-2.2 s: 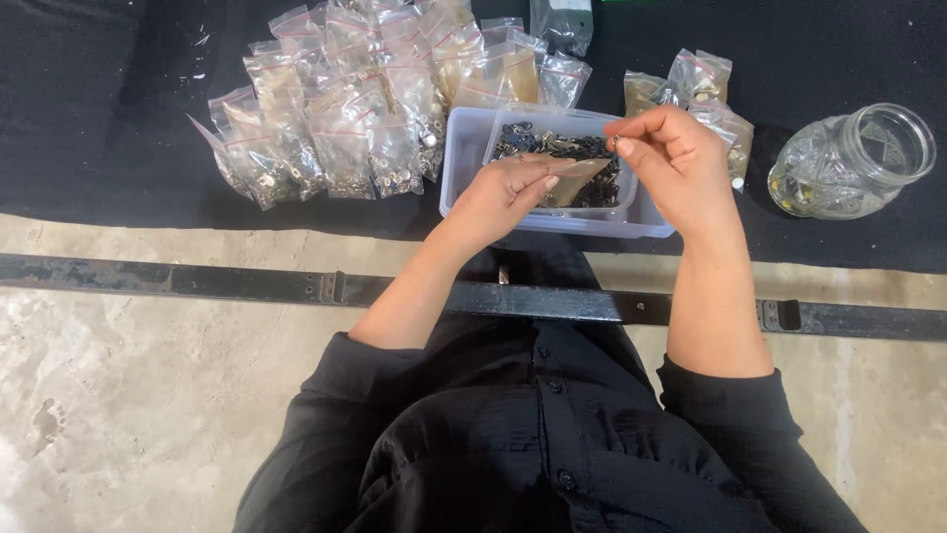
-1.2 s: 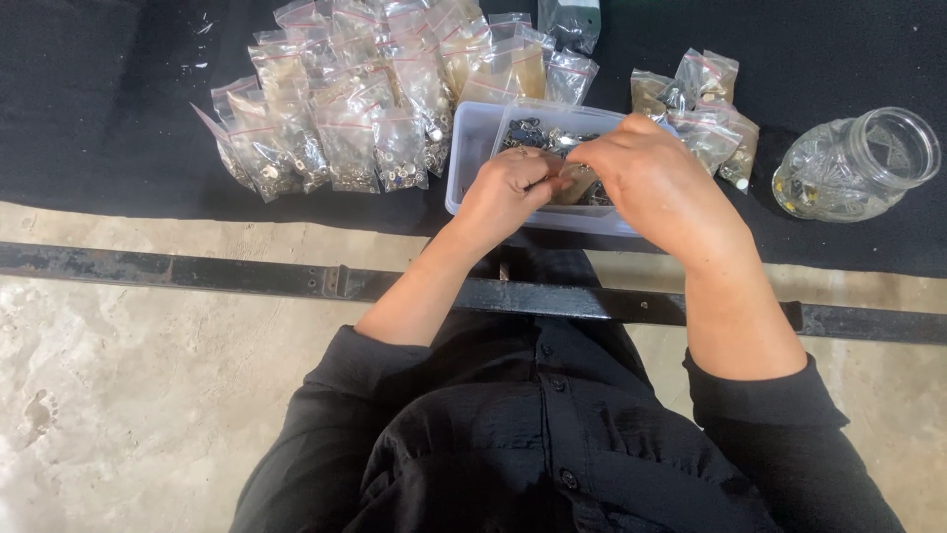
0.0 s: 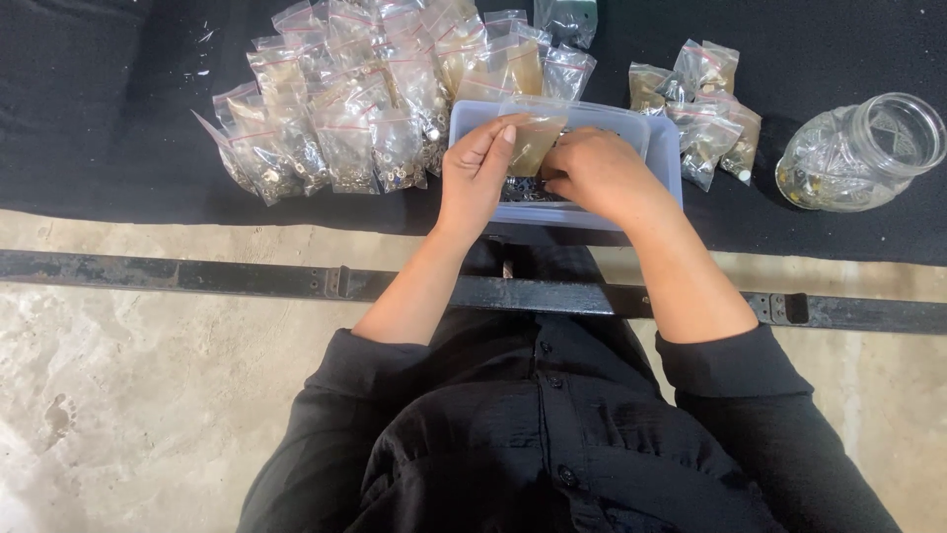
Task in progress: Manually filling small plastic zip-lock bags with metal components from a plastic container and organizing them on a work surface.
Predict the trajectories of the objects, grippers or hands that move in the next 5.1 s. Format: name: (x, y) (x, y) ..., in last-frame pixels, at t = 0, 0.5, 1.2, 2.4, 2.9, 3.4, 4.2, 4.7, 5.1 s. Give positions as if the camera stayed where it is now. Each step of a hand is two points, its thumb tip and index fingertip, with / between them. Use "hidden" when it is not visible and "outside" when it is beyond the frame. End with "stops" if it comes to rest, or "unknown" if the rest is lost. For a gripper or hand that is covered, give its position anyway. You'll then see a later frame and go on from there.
small brownish zip-lock bag: (534, 141) (548, 161) (551, 163) (545, 162) (541, 161) (540, 164) (537, 158) (541, 147) (546, 157)
small metal clasp: hidden (592, 140) (583, 137) (562, 132) (564, 137) hidden hidden hidden hidden
left hand: (509, 129)/(528, 117) (539, 152)/(548, 143) (543, 157)/(551, 147) (535, 150)/(551, 144) (538, 154)/(541, 147) (538, 150)/(548, 143) (519, 142)/(528, 113) (549, 174)/(559, 143) (550, 181)/(561, 160)
right hand: (546, 186)/(546, 173) (603, 155)/(589, 126) (599, 144)/(586, 125) (574, 126)/(561, 115) (574, 133)/(575, 127) (558, 140)/(548, 134) (560, 146)/(564, 151) (571, 144)/(575, 117) (572, 145)/(574, 136)

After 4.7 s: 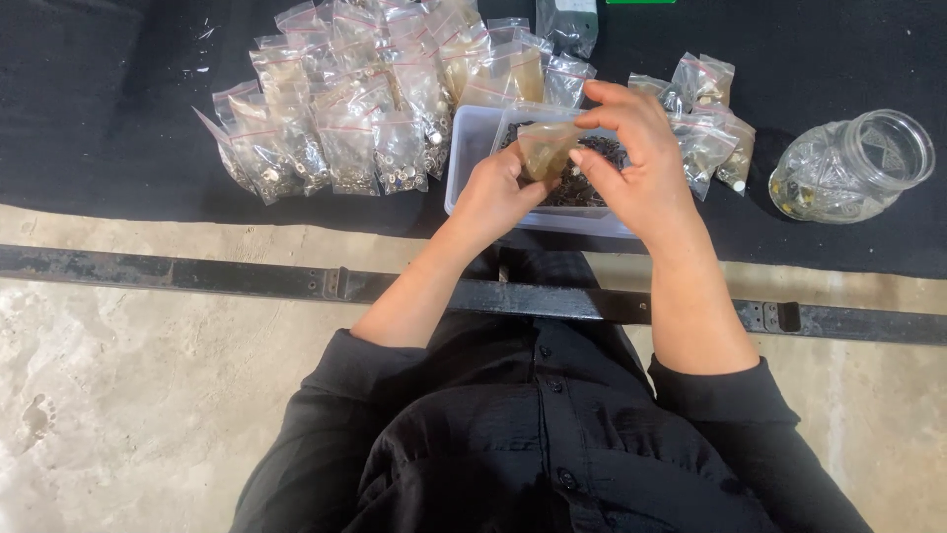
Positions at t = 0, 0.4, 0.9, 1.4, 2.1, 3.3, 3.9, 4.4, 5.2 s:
small brownish zip-lock bag: (545, 152) (550, 162) (556, 161) (559, 166) (523, 124) (554, 165) (552, 168) (554, 172) (541, 159)
small metal clasp: hidden hidden hidden hidden hidden (606, 153) (588, 159) (577, 168) hidden
left hand: (553, 179)/(562, 148) (553, 186)/(564, 165) (549, 192)/(555, 172) (565, 189)/(558, 168) (534, 152)/(531, 128) (534, 183)/(539, 145) (541, 183)/(540, 149) (540, 186)/(544, 154) (549, 184)/(541, 152)
right hand: (576, 149)/(581, 123) (576, 150)/(579, 142) (571, 164)/(579, 142) (569, 180)/(579, 189) (577, 171)/(576, 166) (616, 146)/(625, 145) (619, 142)/(630, 165) (605, 158)/(615, 164) (567, 165)/(576, 155)

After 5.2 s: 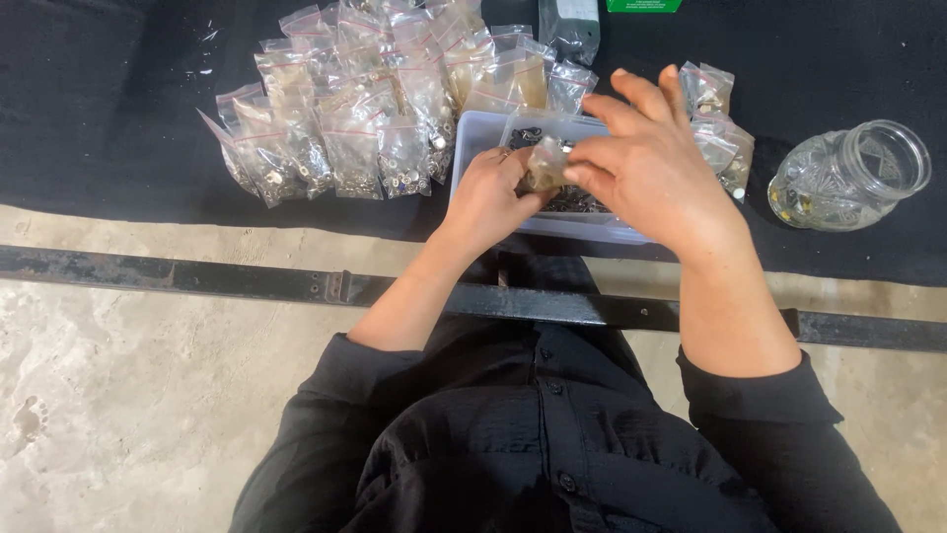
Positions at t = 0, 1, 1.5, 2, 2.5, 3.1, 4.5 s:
small brownish zip-lock bag: (545, 166) (534, 154) (493, 121) (499, 126) (538, 154) (546, 168) (535, 170)
left hand: (552, 190)/(545, 159) (549, 184)/(543, 178) (520, 155)/(503, 135) (529, 158)/(512, 143) (544, 177)/(530, 148) (537, 162)/(543, 148) (518, 158)/(530, 151)
right hand: (571, 172)/(580, 162) (618, 125)/(618, 92) (517, 188)/(518, 173) (556, 181)/(560, 170) (581, 156)/(579, 153) (598, 163)/(597, 169) (554, 184)/(578, 122)

